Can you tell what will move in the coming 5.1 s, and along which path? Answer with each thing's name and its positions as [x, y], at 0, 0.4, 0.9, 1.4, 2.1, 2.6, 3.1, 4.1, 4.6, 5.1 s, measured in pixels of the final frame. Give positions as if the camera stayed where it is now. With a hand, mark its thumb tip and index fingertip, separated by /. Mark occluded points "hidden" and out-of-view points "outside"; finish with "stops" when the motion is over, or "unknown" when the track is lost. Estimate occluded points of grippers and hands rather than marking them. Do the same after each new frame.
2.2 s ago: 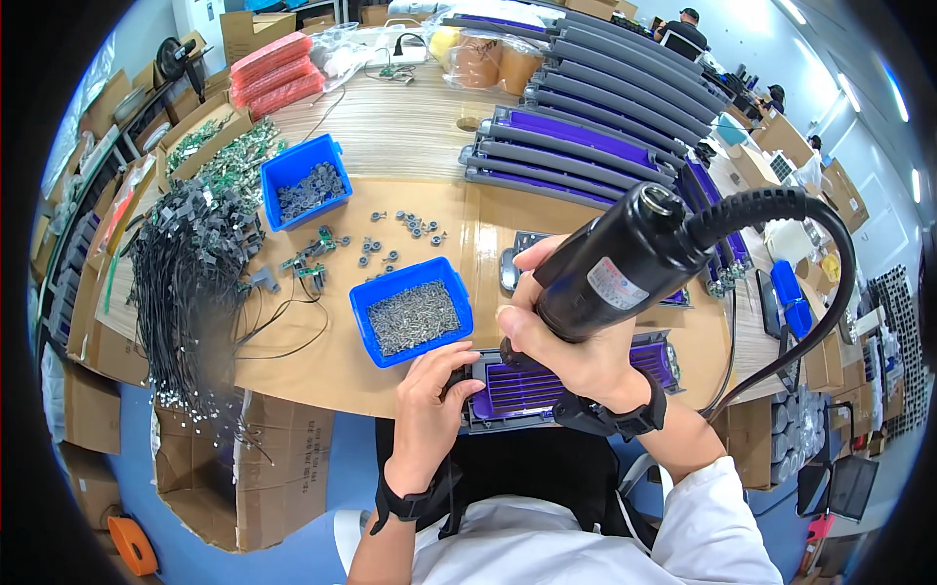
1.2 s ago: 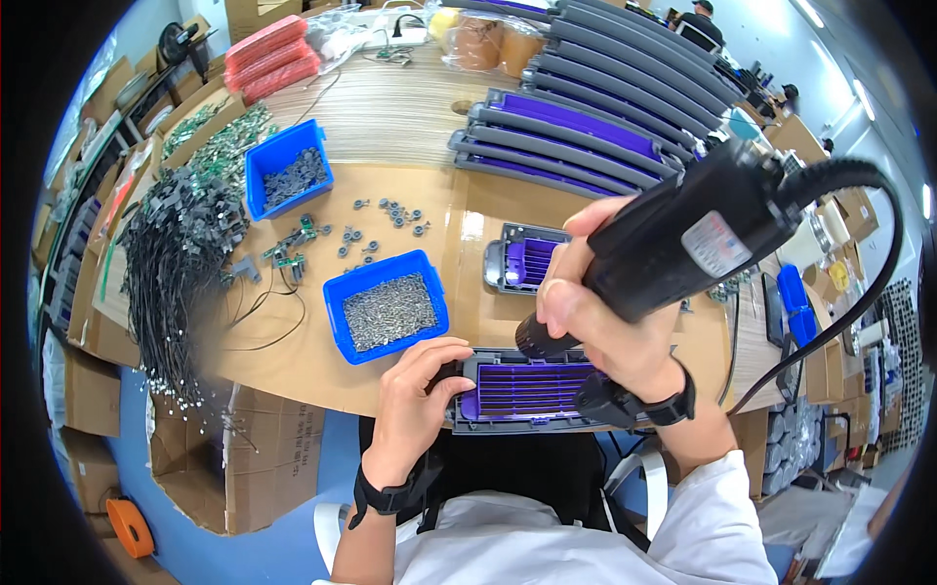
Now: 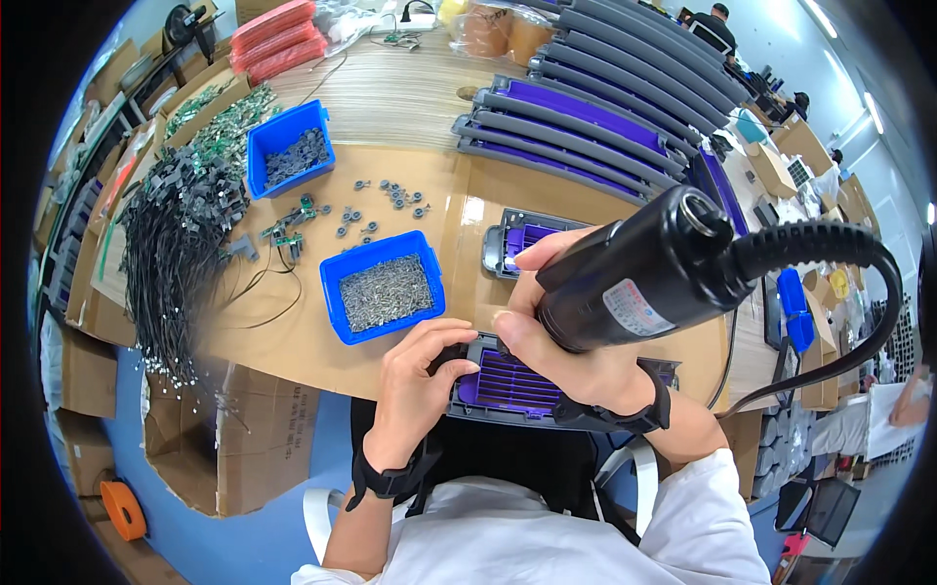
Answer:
black corded electric screwdriver: [637, 281] [609, 286] [605, 268] [625, 245] [517, 210] [502, 223] [500, 226] [554, 211] [560, 209] [594, 221]
left hand: [473, 366]/[471, 335] [474, 365]/[471, 333] [477, 366]/[471, 333] [470, 365]/[466, 334] [465, 367]/[463, 336] [466, 367]/[464, 337] [467, 368]/[463, 336] [468, 368]/[439, 305] [466, 368]/[444, 312] [461, 365]/[451, 338]
right hand: [498, 322]/[518, 256] [488, 326]/[507, 266] [485, 332]/[513, 282] [493, 300]/[515, 222] [410, 248]/[431, 193] [408, 258]/[428, 199] [408, 260]/[427, 202] [445, 232]/[476, 164] [449, 234]/[477, 172] [469, 253]/[498, 176]

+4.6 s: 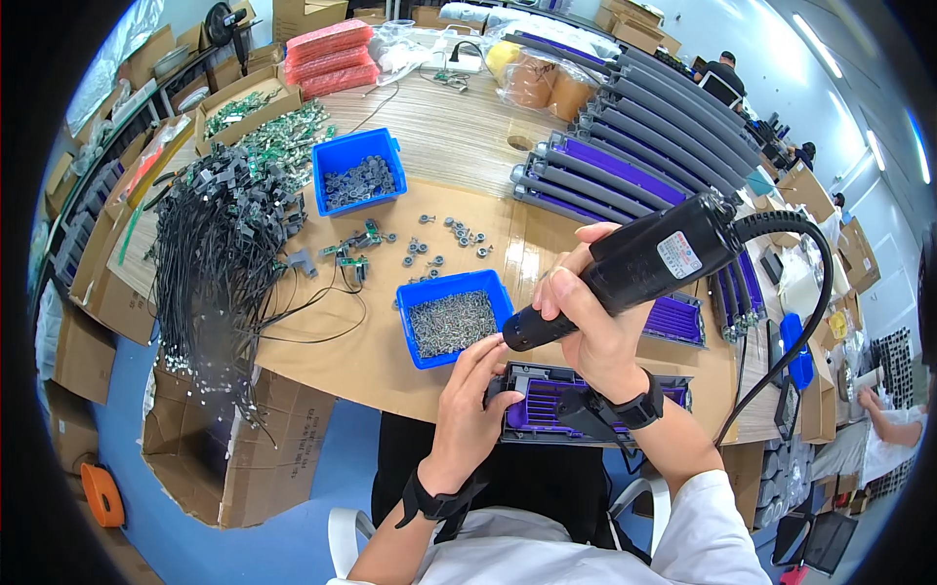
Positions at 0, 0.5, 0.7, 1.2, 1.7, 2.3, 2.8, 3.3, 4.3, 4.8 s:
black corded electric screwdriver: [640, 263] [669, 274] [655, 297] [615, 299] [594, 301] [639, 301] [666, 392] [660, 435] [661, 457] [729, 480]
gray housing with purple slats: [589, 408] [588, 406] [586, 409] [588, 407] [588, 407] [590, 410] [596, 419] [610, 428] [631, 427] [692, 425]
left hand: [518, 397]/[507, 345] [514, 394]/[511, 368] [517, 395]/[512, 365] [517, 395]/[509, 363] [517, 396]/[513, 360] [518, 394]/[512, 358] [533, 407]/[520, 380] [526, 436]/[535, 415] [551, 436]/[545, 408] [589, 433]/[621, 415]
right hand: [551, 275]/[575, 226] [573, 292]/[599, 233] [543, 331]/[570, 267] [510, 340]/[529, 284] [495, 353]/[514, 308] [531, 348]/[556, 274] [673, 402]/[678, 368] [671, 438]/[679, 405] [682, 447]/[697, 413] [724, 436]/[762, 431]

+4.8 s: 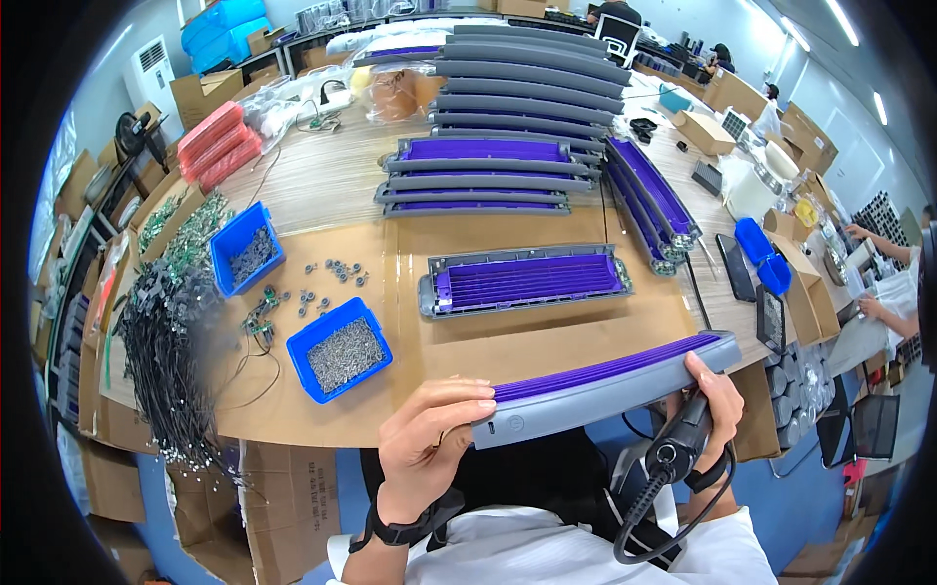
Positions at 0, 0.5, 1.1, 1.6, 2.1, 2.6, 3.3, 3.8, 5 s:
black corded electric screwdriver: [684, 436] [750, 224] [682, 164] [672, 149] [535, 159] [543, 151] [603, 366] [561, 273] [563, 359]
gray housing with purple slats: [608, 388] [692, 208] [648, 175] [662, 178] stops
gray housing with purple slats: [483, 152] [483, 152] [483, 152] [483, 152] [485, 159] [490, 154] [529, 360] [531, 364] [523, 373]
gray housing with purple slats: [524, 281] [524, 281] [524, 281] [524, 281] [524, 281] [524, 281] [524, 281] [520, 277] [505, 263]
left hand: [479, 426]/[491, 402] [474, 420]/[456, 370] [445, 405]/[444, 390] [450, 406]/[449, 390] [453, 405]/[452, 388] [452, 400]/[452, 384] [463, 414]/[460, 397] [457, 410]/[456, 396] [273, 346]/[261, 343]
right hand: [668, 385]/[703, 372] [726, 245]/[750, 232] [670, 182]/[683, 181] [661, 183]/[676, 176] [559, 179]/[559, 153] [566, 172]/[564, 143] [611, 380]/[611, 343] [588, 290]/[590, 271] [573, 388]/[575, 348]

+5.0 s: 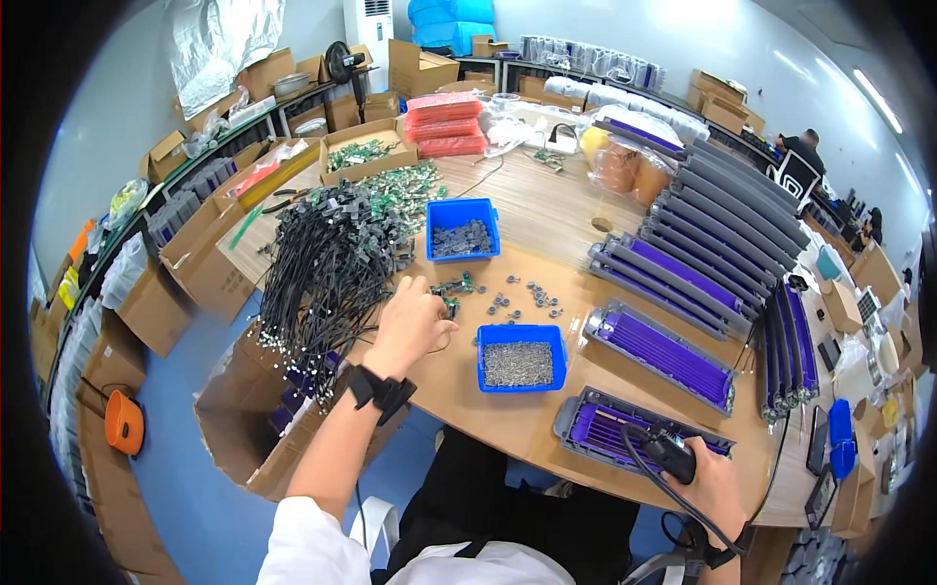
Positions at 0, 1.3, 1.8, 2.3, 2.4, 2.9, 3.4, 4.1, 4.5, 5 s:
black corded electric screwdriver: [672, 453] [648, 454] [655, 456] [662, 456] [677, 448] [634, 394] [593, 398] [581, 407] [587, 404] [579, 389]
gray housing with purple slats: [637, 436] [637, 436] [637, 436] [637, 436] [637, 436] [637, 436] [628, 461] [633, 461] [636, 464] [620, 466]
black wire with gray end piece: [436, 300] hidden hidden hidden [359, 387] [586, 426] [570, 431] [576, 438] [579, 442] [561, 422]
right hand: [666, 480]/[686, 448] [649, 478]/[666, 450] [665, 482]/[676, 457] [668, 481]/[685, 458] [679, 473]/[698, 447] [623, 440]/[648, 392] [623, 421]/[622, 386] [601, 432]/[609, 400] [606, 430]/[615, 396] [594, 421]/[607, 387]

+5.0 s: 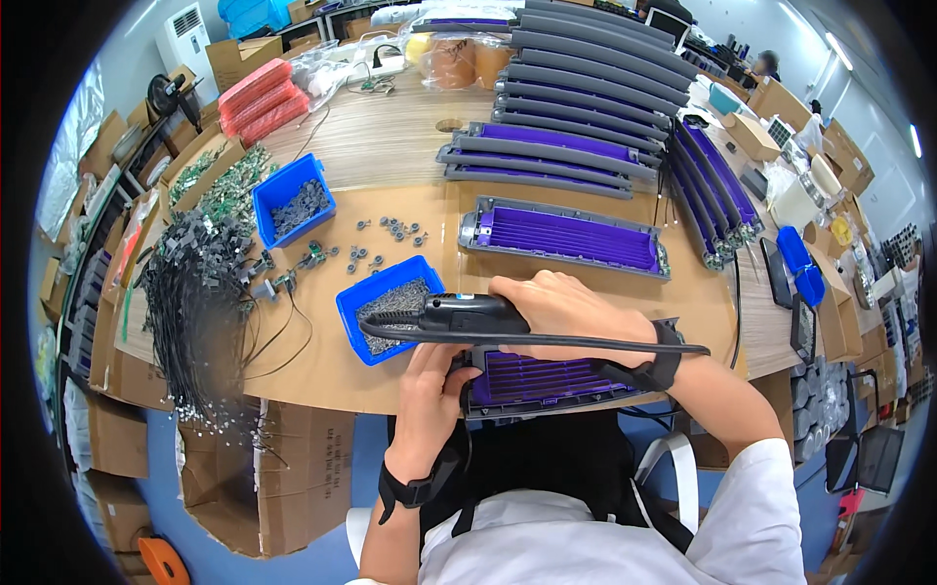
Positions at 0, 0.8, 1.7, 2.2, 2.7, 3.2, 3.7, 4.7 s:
black corded electric screwdriver: [476, 316] [461, 322] [461, 319] [465, 300] [510, 224] [481, 234] [519, 221] [525, 215]
black wire with gray end piece: [476, 358] hidden [473, 361] [470, 366] [457, 368] stops
left hand: [471, 372]/[469, 342] [467, 370]/[464, 341] [470, 375]/[466, 346] [468, 380]/[461, 351] [458, 380]/[448, 354] [460, 381]/[449, 353] [462, 382]/[442, 332] [464, 382]/[439, 326]
right hand: [510, 345]/[507, 301] [494, 337]/[490, 304] [494, 345]/[473, 305] [481, 333]/[475, 288] [421, 269]/[435, 208] [403, 277]/[417, 232] [431, 252]/[452, 197] [433, 242]/[458, 184]

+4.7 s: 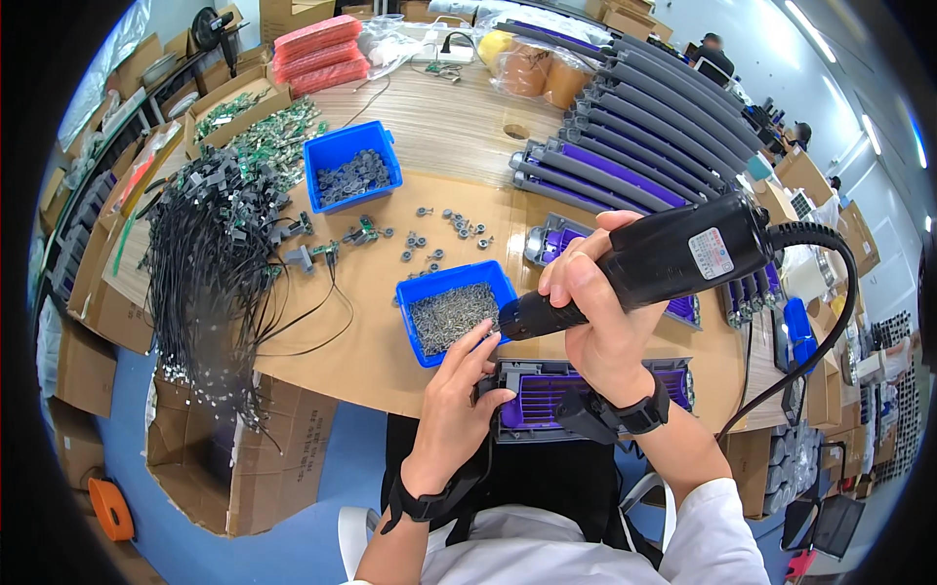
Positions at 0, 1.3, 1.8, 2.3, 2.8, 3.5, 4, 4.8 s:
black corded electric screwdriver: [662, 259] [655, 270] [665, 275] [693, 279] [727, 290] [707, 309] [676, 307] [673, 314]
gray housing with purple slats: [590, 401] [592, 401] [591, 401] [595, 402] [609, 402] [608, 400] stops
black wire with gray end piece: [505, 379] [506, 378] [506, 379] [512, 382] [533, 379] [534, 378] [533, 376] hidden
left hand: [509, 395]/[500, 335] [509, 395]/[503, 345] [509, 397]/[508, 352] [511, 397]/[515, 365] [530, 392]/[537, 362] [531, 392]/[536, 361] [531, 389]/[535, 357] [503, 392]/[508, 363]
right hand: [570, 260]/[596, 208] [543, 285]/[572, 230] [551, 293]/[582, 233] [591, 331]/[610, 260] [634, 338]/[645, 270] [607, 353]/[621, 297] [575, 368]/[602, 330] [606, 347]/[628, 286]

